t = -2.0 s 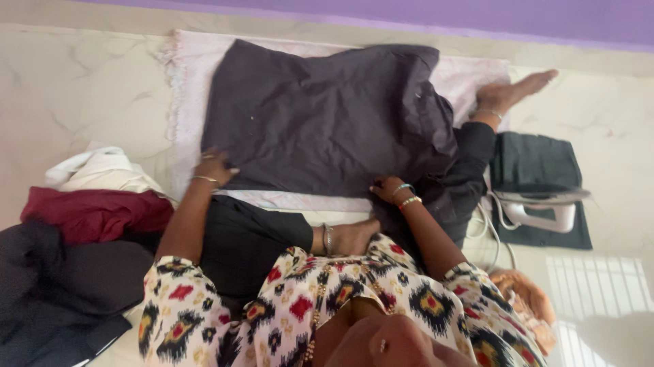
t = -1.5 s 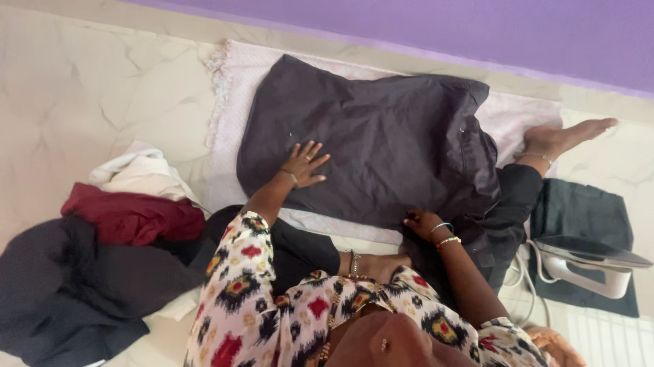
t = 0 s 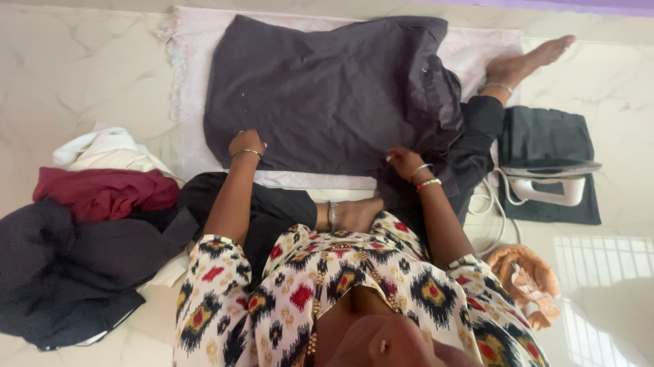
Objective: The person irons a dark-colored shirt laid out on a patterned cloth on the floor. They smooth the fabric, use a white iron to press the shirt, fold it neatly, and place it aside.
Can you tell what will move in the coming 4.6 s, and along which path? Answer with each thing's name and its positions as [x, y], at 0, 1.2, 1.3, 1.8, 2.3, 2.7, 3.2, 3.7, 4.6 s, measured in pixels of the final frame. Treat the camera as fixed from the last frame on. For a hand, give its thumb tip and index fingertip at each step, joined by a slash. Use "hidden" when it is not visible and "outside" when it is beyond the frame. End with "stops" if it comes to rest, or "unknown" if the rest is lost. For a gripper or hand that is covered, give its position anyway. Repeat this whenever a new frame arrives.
dark gray shirt: [332, 100] [333, 92] [332, 93] [332, 100] [333, 88] stops
white electric iron: [549, 181] [553, 159] [554, 156] [534, 111] [335, 134] [316, 146] [300, 144] [287, 135] [273, 141]
left hand: [263, 145]/[253, 139] [305, 158]/[293, 133] [299, 162]/[287, 138] [248, 154]/[233, 159] [220, 132]/[217, 143] [236, 157]/[207, 144] [235, 155]/[213, 149] [236, 157]/[221, 156] [229, 156]/[220, 162]
right hand: [391, 154]/[390, 149] [563, 162]/[574, 165] [569, 157]/[576, 163] [546, 101]/[557, 95] [326, 115]/[340, 108] [308, 141]/[306, 122] [293, 144]/[290, 127] [277, 129]/[277, 112] [267, 146]/[256, 128]

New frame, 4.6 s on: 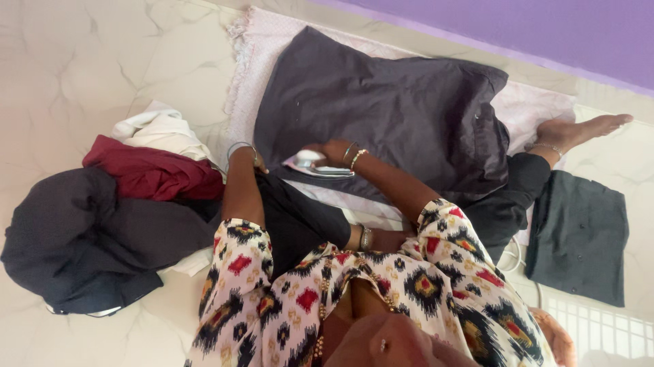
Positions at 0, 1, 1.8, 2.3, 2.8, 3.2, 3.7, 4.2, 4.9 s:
white electric iron: [317, 164] [296, 143] [293, 114] [289, 125] [304, 155] [319, 129] [323, 129] [340, 166] [385, 157]
left hand: [269, 169]/[260, 173] [262, 141]/[261, 140] [260, 143]/[248, 120] [259, 140]/[250, 121] [257, 139]/[254, 130] [288, 152]/[287, 153] [283, 157]/[280, 161] [279, 152]/[279, 158] [293, 159]/[278, 153]
right hand: [311, 167]/[304, 149] [288, 141]/[285, 122] [284, 107]/[285, 92] [283, 125]/[277, 106] [304, 159]/[292, 144] [314, 120]/[325, 115] [319, 128]/[320, 115] [333, 170]/[327, 145] [385, 149]/[396, 124]

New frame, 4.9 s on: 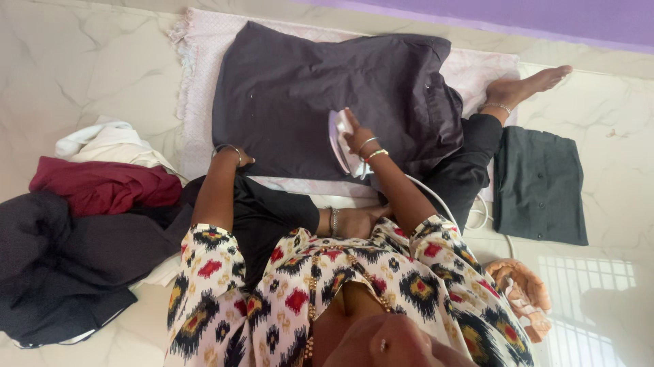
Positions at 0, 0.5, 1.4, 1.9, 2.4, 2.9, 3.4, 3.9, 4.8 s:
white electric iron: [346, 143] [356, 146] [361, 142] [369, 143] [389, 141] [391, 151] [391, 154] [395, 130] [389, 146]
left hand: [254, 160]/[238, 155] [254, 160]/[237, 157] [261, 169]/[238, 140] [261, 171]/[238, 143] [261, 176]/[240, 145] [278, 174]/[258, 143] [337, 178]/[320, 151] [341, 181]/[321, 150] [340, 176]/[315, 146]
right hand: [345, 135]/[352, 108] [353, 136]/[364, 111] [360, 131]/[372, 106] [368, 133]/[381, 109] [393, 129]/[407, 108] [395, 139]/[412, 117] [393, 141]/[410, 123] [399, 119]/[413, 96] [391, 139]/[398, 114]

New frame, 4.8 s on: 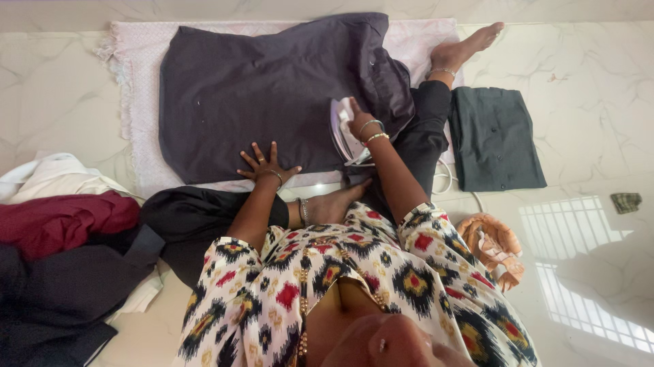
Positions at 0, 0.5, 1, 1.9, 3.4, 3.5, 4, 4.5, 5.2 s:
white electric iron: [348, 131] [325, 144] [330, 137] [315, 134] [499, 153] [500, 151] [497, 150] [504, 150] [502, 163]
left hand: [302, 169]/[273, 142] [298, 171]/[271, 142] [292, 170]/[269, 143] [270, 160]/[258, 154] [309, 177]/[303, 154] [310, 177]/[305, 154] [335, 165]/[328, 142] [348, 147]/[341, 140] [382, 146]/[376, 133]
right hand: [349, 124]/[353, 97] [328, 139]/[315, 118] [331, 132]/[330, 112] [334, 137]/[333, 123] [496, 153]/[510, 151] [497, 153]/[513, 150] [498, 156]/[510, 154] [503, 154]/[536, 147] [429, 158]/[456, 130]

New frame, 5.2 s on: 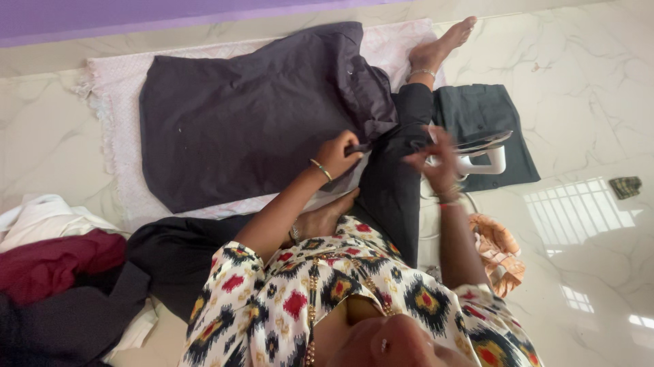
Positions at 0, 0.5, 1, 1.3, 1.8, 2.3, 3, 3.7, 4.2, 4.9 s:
dark gray shirt: [266, 122] [267, 119] [274, 121] [274, 115] [264, 120] [268, 104] [264, 95] [267, 98] [265, 97] [264, 111]
left hand: [361, 155]/[355, 143] [235, 197]/[215, 170] [193, 199]/[167, 193] [175, 191]/[172, 183] [152, 193]/[157, 191] [135, 121]/[133, 120] [158, 145]/[151, 152] [155, 144]/[135, 147] [153, 149]/[134, 136] [151, 183]/[131, 181]
right hand: [409, 162]/[431, 133] [400, 131]/[405, 128] [415, 136]/[417, 135] [420, 141]/[424, 142] [425, 145]/[426, 150] [404, 60]/[406, 60] [379, 112]/[395, 104] [388, 103]/[396, 103] [395, 101]/[401, 103] [386, 122]/[396, 113]

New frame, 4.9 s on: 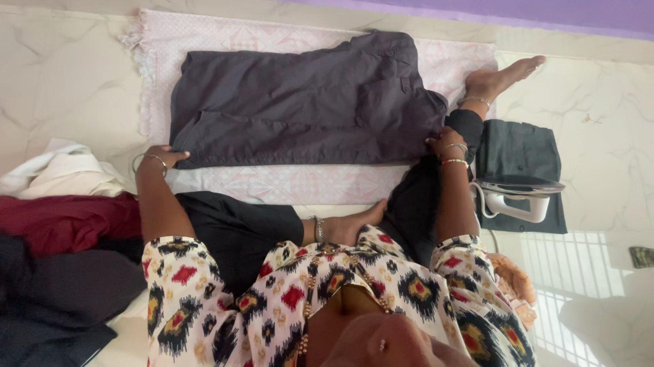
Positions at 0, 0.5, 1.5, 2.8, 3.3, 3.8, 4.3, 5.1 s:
dark gray shirt: [310, 107] [306, 108] [308, 106] [307, 110] [300, 119] [291, 115] [288, 114] [286, 107]
left hand: [186, 157]/[167, 151] [195, 150]/[176, 144] [262, 144]/[261, 133] [195, 118]/[189, 114] [320, 174]/[315, 154] [356, 159]/[360, 140] [360, 163]/[362, 136] [342, 87]/[341, 97]
right hand: [427, 141]/[438, 133] [399, 137]/[408, 128] [322, 175]/[324, 149] [318, 167]/[334, 142] [348, 150]/[354, 148] [375, 118]/[378, 114] [403, 82]/[388, 90] [411, 109]/[416, 100]

